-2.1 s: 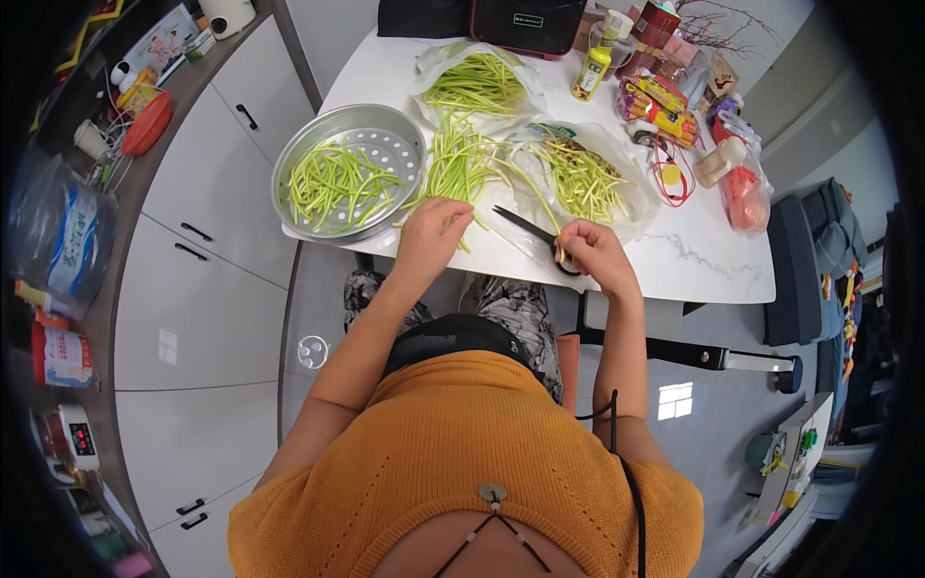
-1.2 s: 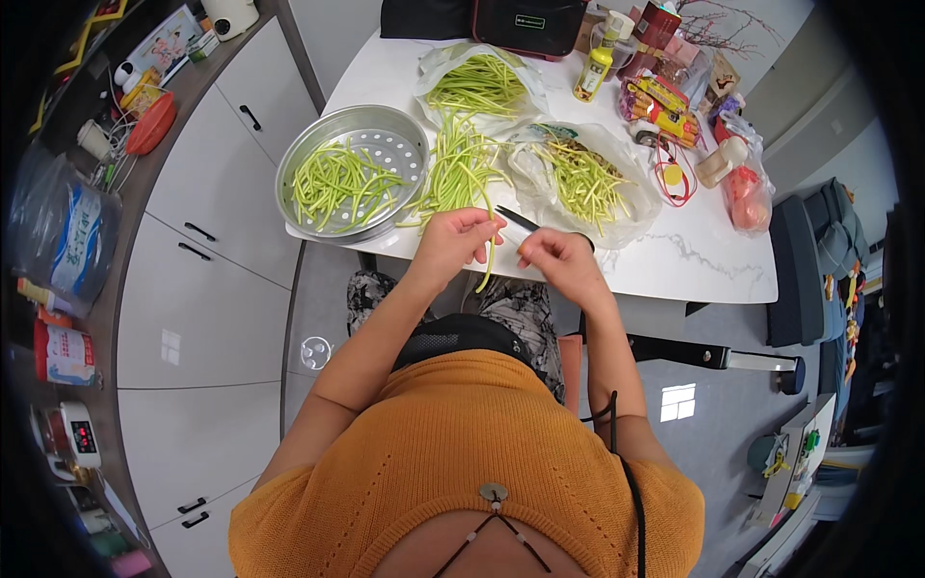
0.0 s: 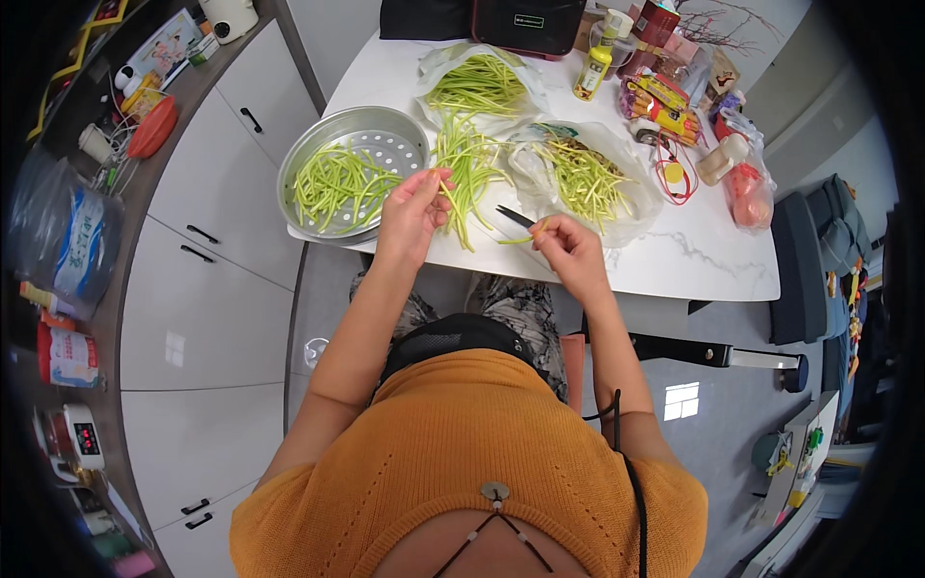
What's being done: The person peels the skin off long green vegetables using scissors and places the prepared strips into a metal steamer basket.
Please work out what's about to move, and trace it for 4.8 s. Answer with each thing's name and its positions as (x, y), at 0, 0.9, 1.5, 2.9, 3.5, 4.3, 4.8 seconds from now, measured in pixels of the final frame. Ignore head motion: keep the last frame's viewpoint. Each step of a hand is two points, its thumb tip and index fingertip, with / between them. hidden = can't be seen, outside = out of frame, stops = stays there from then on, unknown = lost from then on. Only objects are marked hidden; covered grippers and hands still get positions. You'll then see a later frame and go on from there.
green vegetable stalk: (451, 199) (465, 206) (487, 223) (502, 234) (520, 226) (501, 227) (348, 164)
left hand: (433, 173)/(447, 173) (438, 181)/(445, 181) (464, 199)/(473, 200) (494, 219)/(497, 234) (495, 219)/(495, 207) (485, 219)/(488, 212) (342, 163)/(339, 151)
right hand: (538, 236)/(534, 234) (522, 231)/(523, 215) (510, 237)/(511, 231) (520, 244)/(508, 228) (532, 229)/(533, 222) (520, 237)/(522, 231) (598, 193)/(604, 186)

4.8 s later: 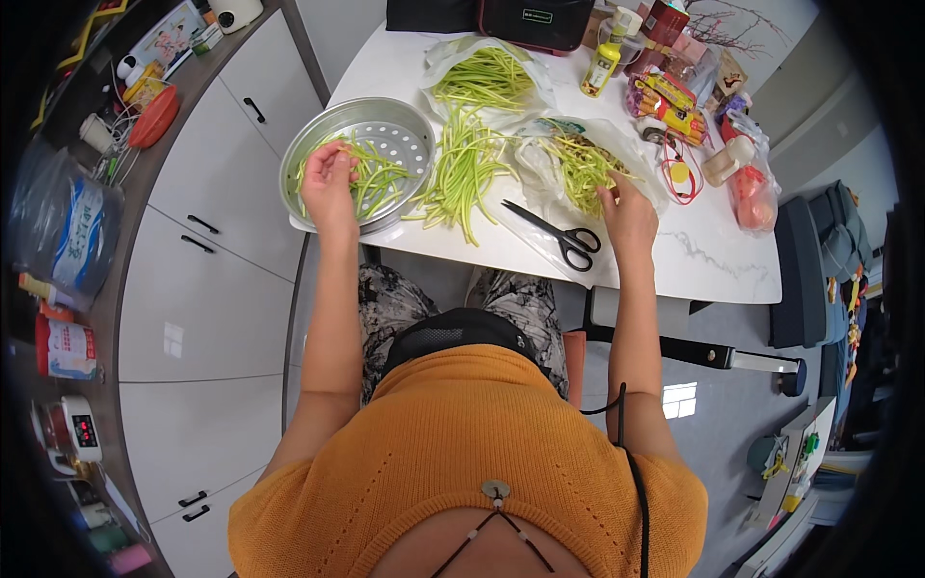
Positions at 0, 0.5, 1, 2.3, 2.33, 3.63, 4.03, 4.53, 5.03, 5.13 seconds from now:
green vegetable stalk: hidden (487, 208) (502, 188) (524, 219) (524, 220) (525, 225) (523, 223) (526, 228) stops
left hand: (345, 155)/(343, 143) (393, 171)/(396, 160) (450, 193)/(455, 185) (504, 236)/(511, 220) (505, 237)/(511, 222) (501, 226)/(505, 216) (505, 230)/(510, 219) (508, 235)/(512, 226) (511, 244)/(515, 235) (511, 242)/(516, 234)
right hand: (603, 190)/(609, 183) (505, 217)/(511, 213) (511, 212)/(515, 211) (559, 247)/(541, 207) (558, 246)/(539, 207) (562, 240)/(535, 216) (551, 251)/(538, 216) (552, 234)/(546, 212) (553, 225)/(557, 219) (545, 229)/(548, 222)

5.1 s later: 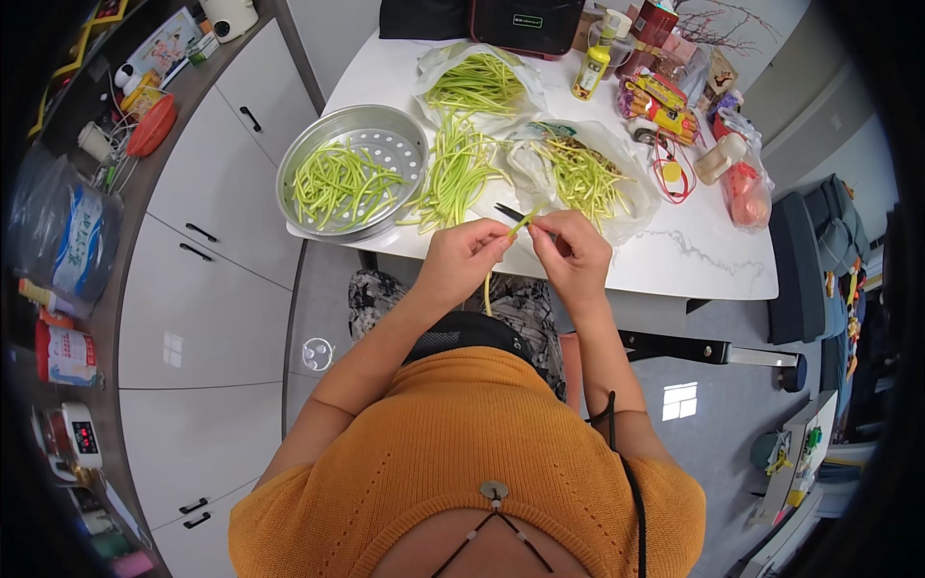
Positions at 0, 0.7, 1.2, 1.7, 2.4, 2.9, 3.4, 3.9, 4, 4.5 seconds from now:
green vegetable stalk: (512, 231) (426, 180) (483, 219) (484, 221) (516, 227) (518, 229) (428, 200) (361, 177) hidden hidden
left hand: (504, 243)/(509, 236) (430, 182)/(433, 174) (480, 211)/(481, 204) (475, 204)/(479, 196) (497, 239)/(499, 237) (505, 240)/(508, 239) (428, 192)/(430, 190) (366, 177)/(361, 170) (374, 181)/(370, 174) (404, 189)/(402, 183)
right hand: (537, 230)/(540, 223) (584, 223)/(585, 212) (519, 229)/(523, 217) (506, 246)/(509, 239) (540, 221)/(538, 218) (535, 219)/(536, 217) (545, 246)/(548, 237) (585, 189)/(587, 169) (554, 201)/(552, 183) (489, 206)/(480, 193)

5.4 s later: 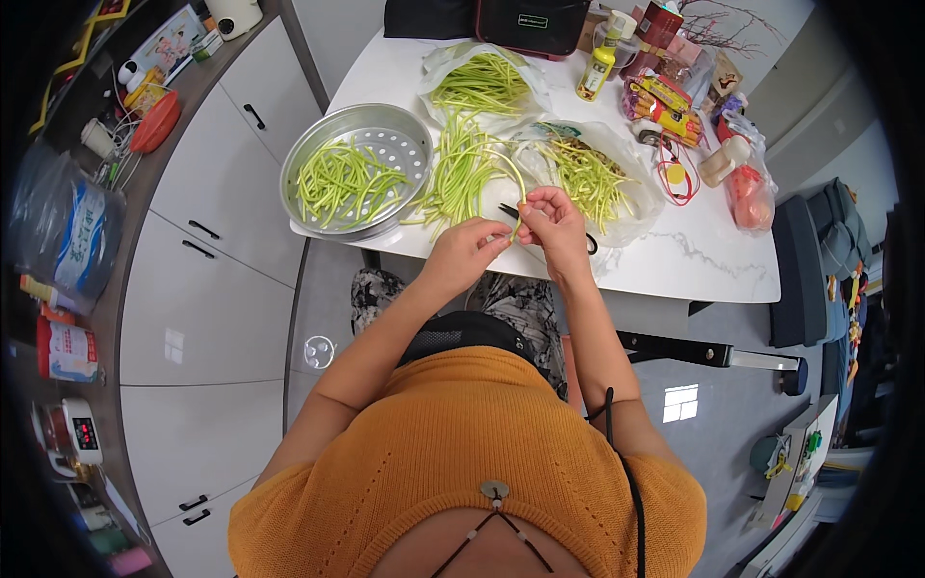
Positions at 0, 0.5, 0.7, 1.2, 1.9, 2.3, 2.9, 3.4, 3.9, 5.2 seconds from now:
green vegetable stalk: (522, 194) (501, 217) (503, 223) (518, 230) (499, 216) (510, 225) (439, 185) (448, 192) (472, 207) (512, 225)
left hand: (504, 244)/(505, 232) (477, 232)/(476, 226) (477, 233)/(477, 227) (498, 249)/(500, 246) (484, 230)/(491, 230) (494, 239)/(497, 237) (439, 194)/(449, 193) (457, 202)/(463, 197) (484, 223)/(489, 212) (497, 239)/(504, 224)
right hand: (523, 206)/(529, 196) (537, 217)/(535, 206) (535, 218)/(529, 211) (537, 217)/(533, 212) (569, 205)/(564, 193) (532, 223)/(530, 217) (559, 223)/(559, 220) (564, 201)/(569, 186) (501, 234)/(504, 227) (516, 240)/(510, 216)

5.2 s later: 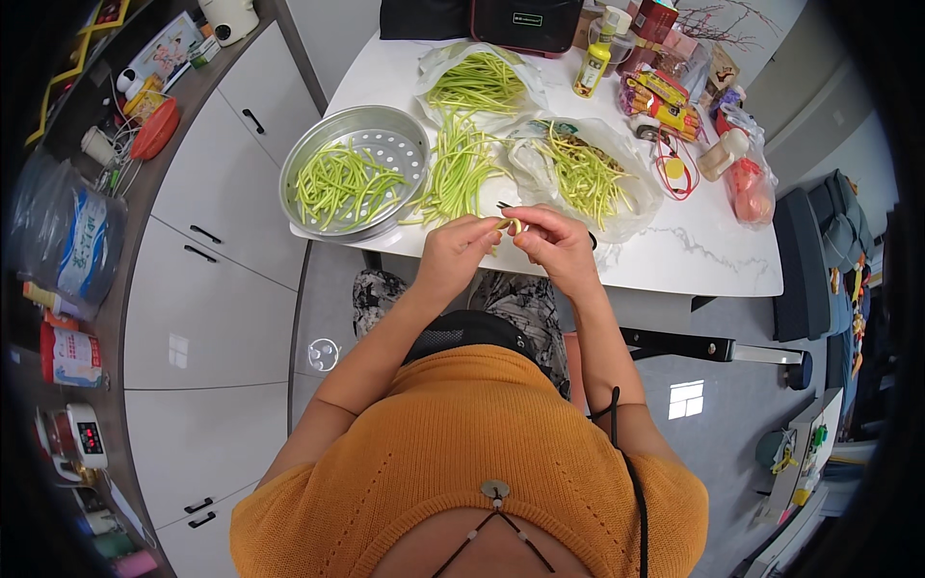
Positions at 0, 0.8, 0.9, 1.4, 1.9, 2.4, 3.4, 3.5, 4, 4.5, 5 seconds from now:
green vegetable stalk: (509, 223) (510, 214) (510, 216) (503, 214) (414, 172) hidden hidden hidden hidden hidden hidden
green vegetable stalk: hidden hidden hidden hidden hidden hidden (481, 207) (481, 208) (492, 225) (501, 227) (509, 228)
left hand: (494, 237)/(502, 222) (496, 236)/(503, 225) (497, 236)/(504, 226) (488, 227)/(497, 221) (411, 180)/(419, 173) (367, 182)/(365, 168) (480, 215)/(489, 212) (479, 215)/(490, 213) (488, 229)/(503, 234) (493, 241)/(502, 236) (498, 242)/(508, 241)
right hand: (513, 238)/(507, 214) (525, 220)/(528, 217) (524, 223)/(526, 222) (510, 234)/(523, 243) (543, 222)/(552, 230) (558, 200)/(562, 199) (502, 248)/(510, 243) (498, 252)/(507, 247) (531, 218)/(521, 202) (530, 218)/(531, 213) (528, 241)/(518, 219)

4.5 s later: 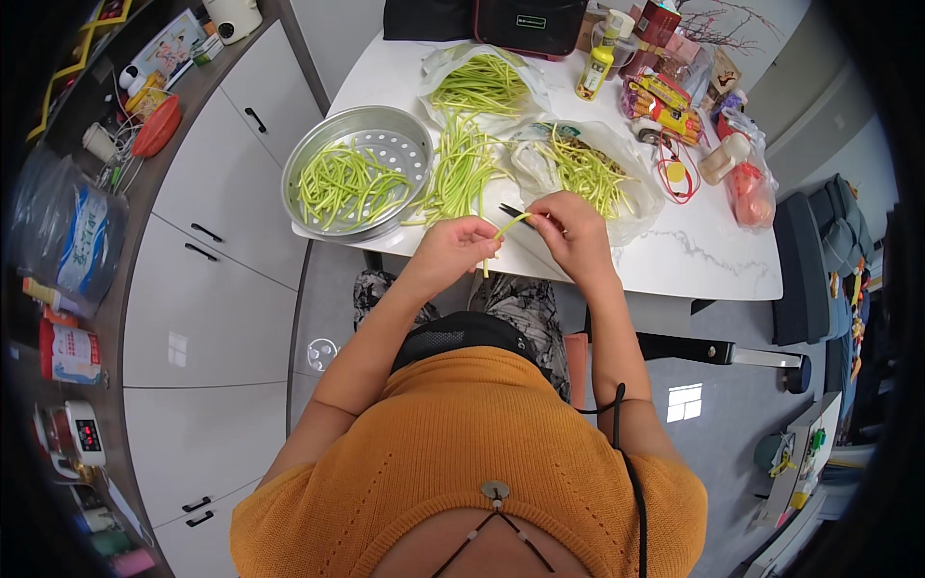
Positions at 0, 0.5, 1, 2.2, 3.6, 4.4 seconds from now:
green vegetable stalk: (504, 228) (513, 230) (516, 249) (437, 181) (525, 222) (491, 200)
left hand: (496, 242)/(505, 237) (501, 244)/(511, 242) (509, 254)/(517, 255) (439, 187)/(449, 181) (503, 243)/(501, 238) (481, 216)/(480, 217)
right hand: (533, 220)/(534, 215) (530, 243)/(521, 221) (530, 224)/(525, 220) (589, 208)/(589, 203) (554, 212)/(557, 214) (518, 245)/(522, 245)

